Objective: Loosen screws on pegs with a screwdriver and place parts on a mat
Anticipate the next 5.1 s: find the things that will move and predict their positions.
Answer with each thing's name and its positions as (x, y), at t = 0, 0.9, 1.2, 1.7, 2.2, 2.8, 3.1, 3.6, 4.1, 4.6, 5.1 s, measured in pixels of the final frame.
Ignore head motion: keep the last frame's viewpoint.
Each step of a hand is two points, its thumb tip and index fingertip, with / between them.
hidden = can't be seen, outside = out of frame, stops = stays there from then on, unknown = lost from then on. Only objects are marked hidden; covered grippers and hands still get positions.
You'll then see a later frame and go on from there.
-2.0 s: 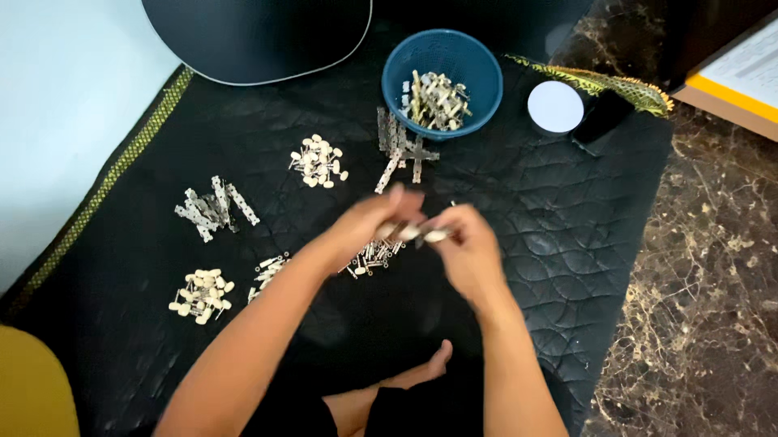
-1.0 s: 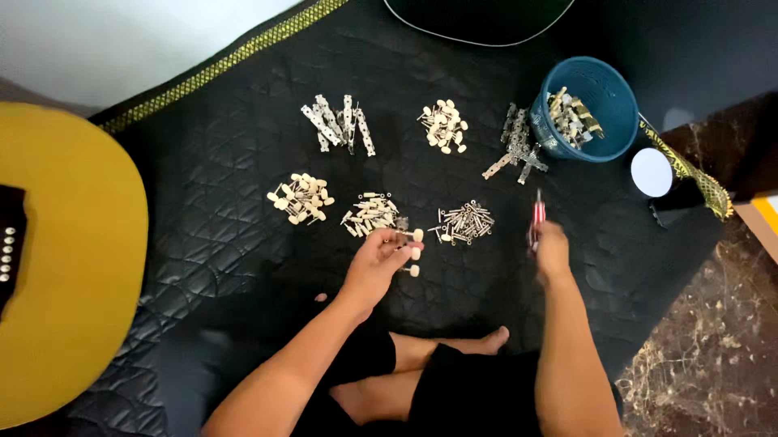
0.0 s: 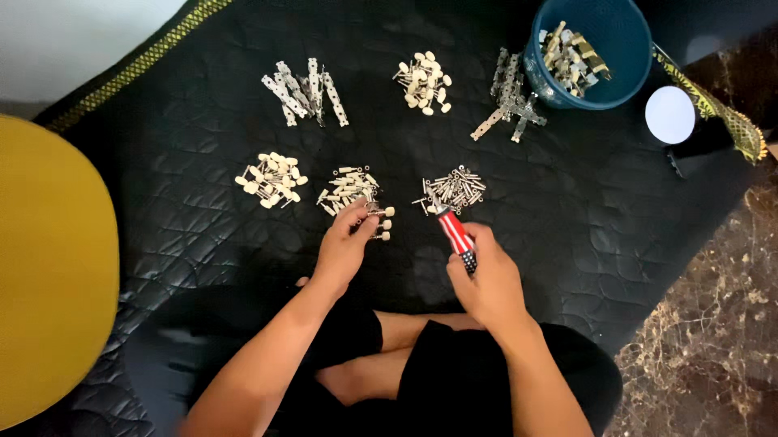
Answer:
American flag pattern screwdriver: (456, 235) (421, 255) (415, 256) (402, 268) (411, 259) (411, 254) (410, 255) (418, 255) (416, 256) (419, 258) (415, 264)
left hand: (375, 217)/(373, 217) (369, 221)/(371, 216) (366, 217)/(374, 212) (373, 222)/(376, 217) (372, 220)/(369, 196) (373, 223)/(375, 197) (373, 223)/(376, 198) (375, 227)/(381, 201) (361, 222)/(367, 201) (370, 225)/(374, 198) (372, 236)/(375, 207)
right hand: (451, 260)/(461, 230) (421, 279)/(425, 247) (415, 279)/(422, 249) (402, 287)/(408, 259) (409, 281)/(418, 250) (410, 274)/(418, 246) (408, 272)/(418, 245) (411, 276)/(421, 241) (425, 267)/(419, 247) (413, 274)/(422, 251) (417, 274)/(415, 258)

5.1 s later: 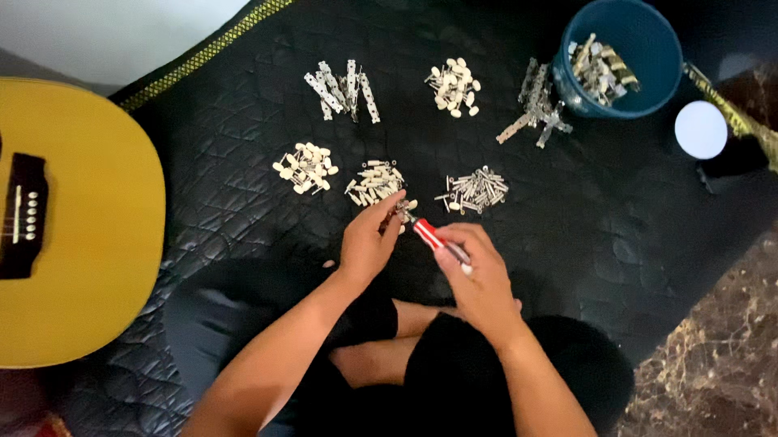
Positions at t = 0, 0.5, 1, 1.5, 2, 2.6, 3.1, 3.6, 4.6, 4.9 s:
American flag pattern screwdriver: (436, 239) (474, 280) (471, 253) (444, 222) (441, 240) (440, 232) (436, 215) (449, 210) (448, 215) (444, 216)
metal guitar tuner strip with cream knobs: (402, 214) (399, 264) (414, 236) (400, 207) (404, 199) (404, 217) (402, 231) (407, 234) (408, 245) (408, 245)
left hand: (397, 217)/(402, 189) (388, 260)/(390, 218) (412, 230)/(418, 200) (402, 200)/(403, 178) (406, 203)/(407, 185) (407, 208)/(407, 192) (413, 219)/(410, 208) (417, 221)/(416, 210) (419, 233)/(420, 223) (419, 233)/(419, 223)
right hand: (438, 247)/(437, 235) (487, 284)/(483, 259) (466, 266)/(478, 241) (452, 234)/(451, 214) (447, 237)/(440, 223) (440, 238)/(452, 215) (443, 233)/(460, 200) (461, 222)/(481, 197) (472, 226)/(473, 211) (463, 230)/(474, 213)

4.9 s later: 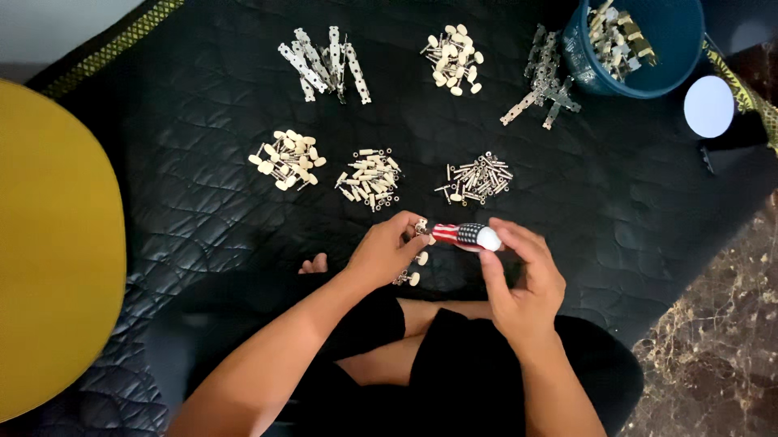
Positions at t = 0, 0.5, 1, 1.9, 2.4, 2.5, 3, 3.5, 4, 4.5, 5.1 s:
American flag pattern screwdriver: (462, 234) (463, 234) (461, 235) (462, 236) (460, 237) (460, 236) (460, 235) (461, 234) (432, 260) (457, 242) (457, 233)
right hand: (484, 251)/(497, 233) (490, 249)/(496, 235) (479, 250)/(492, 233) (476, 250)/(488, 238) (475, 250)/(486, 238) (475, 249)/(487, 238) (475, 248)/(488, 236) (479, 252)/(489, 237) (426, 297)/(437, 275) (472, 263)/(475, 241) (475, 251)/(487, 231)

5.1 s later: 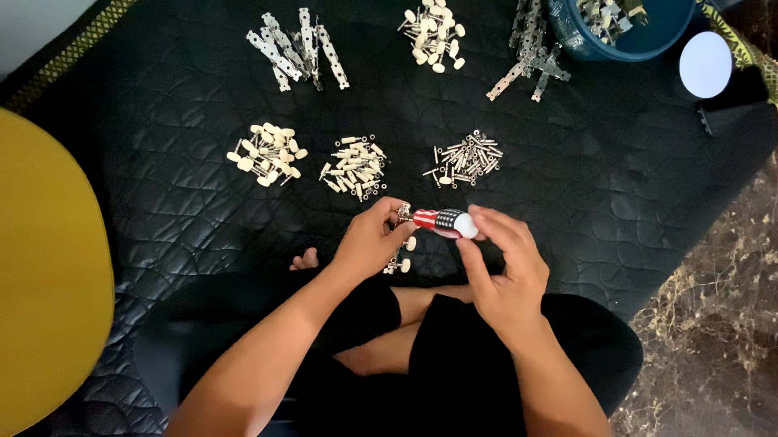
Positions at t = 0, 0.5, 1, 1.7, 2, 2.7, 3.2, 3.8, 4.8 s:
American flag pattern screwdriver: (441, 221) (442, 223) (448, 219) (445, 227) (454, 219) (448, 213) (471, 176) (476, 175) (475, 183)
metal guitar tuner strip with cream knobs: (399, 240) (399, 240) (399, 242) (400, 242) (400, 242) (401, 239) (416, 221) (425, 222) (423, 222)
left hand: (409, 225)/(406, 210) (410, 225)/(407, 211) (411, 227)/(406, 211) (413, 228)/(408, 212) (412, 227)/(408, 211) (417, 225)/(410, 208) (425, 205)/(421, 193) (430, 208)/(432, 194) (430, 205)/(431, 194)
right hand: (461, 239)/(472, 218) (466, 241)/(467, 225) (476, 235)/(476, 223) (456, 244)/(480, 232) (470, 232)/(489, 216) (458, 228)/(474, 212) (485, 186)/(484, 156) (490, 181)/(487, 154) (481, 193)/(478, 163)

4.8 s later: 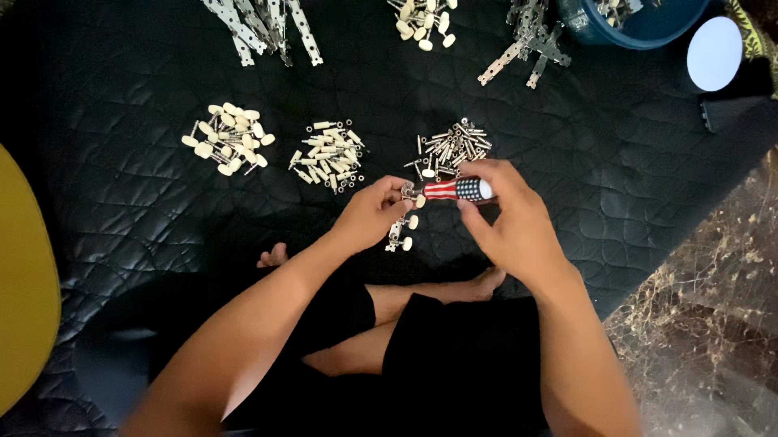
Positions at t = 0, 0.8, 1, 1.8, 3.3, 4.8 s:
American flag pattern screwdriver: (455, 189) (439, 187) (439, 185) (438, 188) (447, 188) (460, 177)
metal guitar tuner strip with cream knobs: (400, 220) (400, 220) (400, 220) (400, 221) (401, 223) (397, 198)
tuning peg with cream knob: (418, 200) (419, 202) (419, 202) (419, 203) (420, 205) (390, 207)
right hand: (461, 201)/(460, 167) (447, 200)/(452, 172) (451, 199)/(458, 165) (449, 197)/(458, 175) (457, 196)/(462, 176) (484, 173)/(494, 148)

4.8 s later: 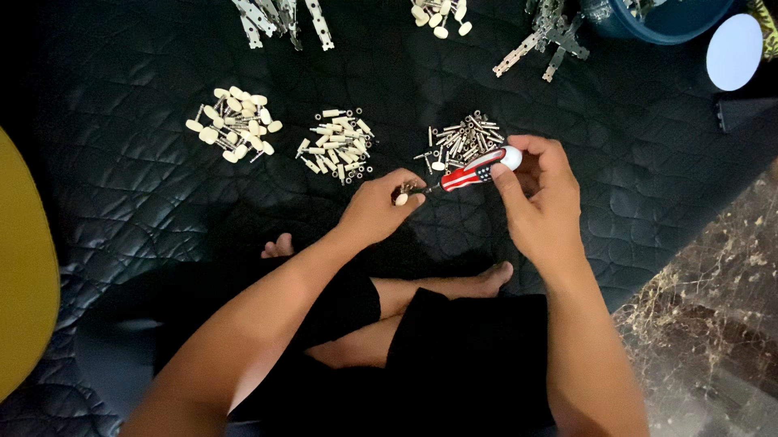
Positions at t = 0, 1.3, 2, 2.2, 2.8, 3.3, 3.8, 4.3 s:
American flag pattern screwdriver: (477, 171) (446, 245) (456, 219) (445, 187) (503, 161) (494, 163) stops
metal guitar tuner strip with cream knobs: (408, 191) (386, 169) (402, 187) (403, 187) (406, 216) (420, 207) (406, 198) (414, 207)
tuning peg with cream knob: (401, 199) (397, 166) (417, 174) (419, 172) (483, 141) (473, 145) stops
small metal tuner post: hidden hidden (405, 164) (405, 164) (405, 164) (405, 164) (405, 164) (424, 169)
left hand: (424, 193)/(423, 182) (397, 180)/(385, 143) (401, 178)/(408, 168) (405, 179)/(412, 169) (415, 208)/(418, 201) (420, 209)/(420, 206) (404, 204)/(401, 197) (417, 202)/(415, 199)
right hand: (502, 168)/(514, 142) (408, 209)/(394, 193) (414, 182)/(419, 172) (418, 178)/(418, 171) (484, 146)/(487, 141) (472, 152)/(479, 144) stops

